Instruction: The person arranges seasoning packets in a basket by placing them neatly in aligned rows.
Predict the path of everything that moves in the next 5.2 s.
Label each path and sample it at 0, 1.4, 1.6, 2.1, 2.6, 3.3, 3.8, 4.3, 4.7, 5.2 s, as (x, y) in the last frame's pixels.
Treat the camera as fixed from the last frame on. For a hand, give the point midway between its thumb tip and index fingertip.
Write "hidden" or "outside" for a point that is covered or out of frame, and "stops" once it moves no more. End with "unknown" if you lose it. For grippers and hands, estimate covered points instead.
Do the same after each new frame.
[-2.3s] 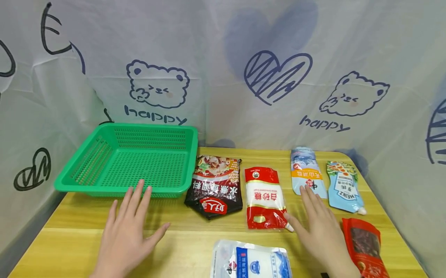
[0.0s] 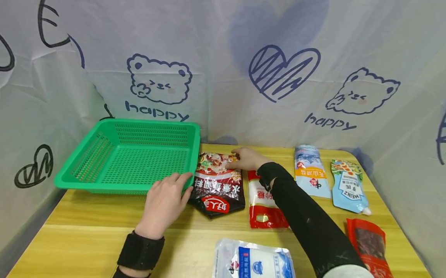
dark red fish seasoning packet: (218, 184) (225, 180) (227, 178) (237, 180) (240, 185) (230, 200) (228, 201) (225, 198) (220, 182) (222, 183)
left hand: (192, 179) (193, 180) (193, 179) (193, 179) (199, 174) (216, 168) (216, 167) (211, 162) (200, 154) (199, 155)
right hand: (227, 158) (238, 155) (241, 155) (253, 156) (258, 161) (248, 172) (246, 173) (247, 164) (246, 162) (241, 169)

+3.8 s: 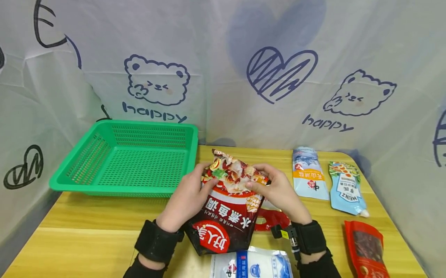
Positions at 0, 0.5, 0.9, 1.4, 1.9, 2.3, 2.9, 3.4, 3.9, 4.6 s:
dark red fish seasoning packet: (226, 203) (223, 200) (218, 184) (220, 184) (226, 183) (227, 193) (225, 204) (220, 195) (216, 179) (220, 172)
left hand: (214, 168) (209, 163) (197, 156) (197, 157) (198, 158) (195, 155) (209, 173) (202, 166) (195, 158) (192, 155)
right hand: (244, 174) (245, 165) (244, 163) (239, 170) (248, 166) (246, 171) (239, 179) (241, 171) stops

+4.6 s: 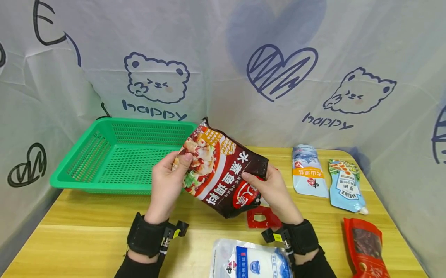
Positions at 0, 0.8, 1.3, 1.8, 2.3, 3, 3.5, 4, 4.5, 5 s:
dark red fish seasoning packet: (220, 170) (229, 175) (229, 188) (228, 187) (223, 173) (220, 166) (230, 164) (238, 175) (234, 182) (233, 174)
left hand: (192, 152) (197, 154) (209, 162) (206, 166) (197, 157) (190, 152) (195, 154) (208, 165) (218, 176) (213, 170)
right hand: (242, 166) (249, 166) (249, 175) (249, 172) (257, 159) (245, 166) (256, 162) (259, 170) (251, 177) (253, 168)

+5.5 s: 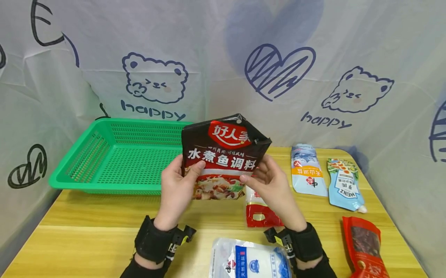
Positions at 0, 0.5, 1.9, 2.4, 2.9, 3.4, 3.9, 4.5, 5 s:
dark red fish seasoning packet: (224, 158) (227, 159) (217, 174) (194, 151) (142, 122) (106, 119) (90, 134) (84, 142) (82, 145)
left hand: (203, 156) (207, 158) (204, 159) (179, 136) (128, 110) (92, 107) (78, 122) (68, 138) (63, 142)
right hand: (244, 163) (244, 164) (239, 169) (228, 158) (202, 162) (192, 165) stops

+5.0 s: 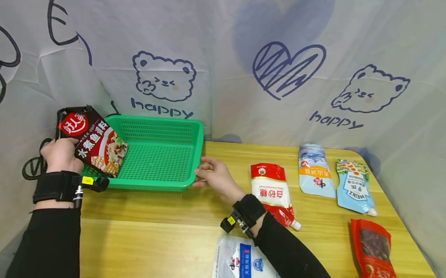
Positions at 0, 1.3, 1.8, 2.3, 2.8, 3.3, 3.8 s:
left hand: (76, 138) (189, 165) (197, 173) stops
right hand: (197, 163) (199, 166) (207, 170) (243, 157) (281, 167) (278, 179) (277, 182)

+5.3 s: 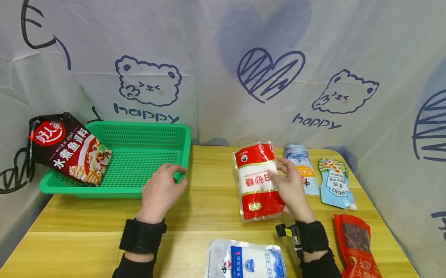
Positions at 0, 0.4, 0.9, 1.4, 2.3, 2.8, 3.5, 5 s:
red and white sugar pouch: (259, 181) (256, 179) (239, 183) (231, 189) (226, 184) (218, 173) (220, 174) (233, 185)
left hand: (187, 173) (200, 164) (215, 163) (217, 165) (212, 164) (202, 158) (204, 159) (206, 164)
right hand: (268, 163) (267, 160) (254, 164) (245, 168) (244, 167) (240, 168) (238, 175) (250, 176)

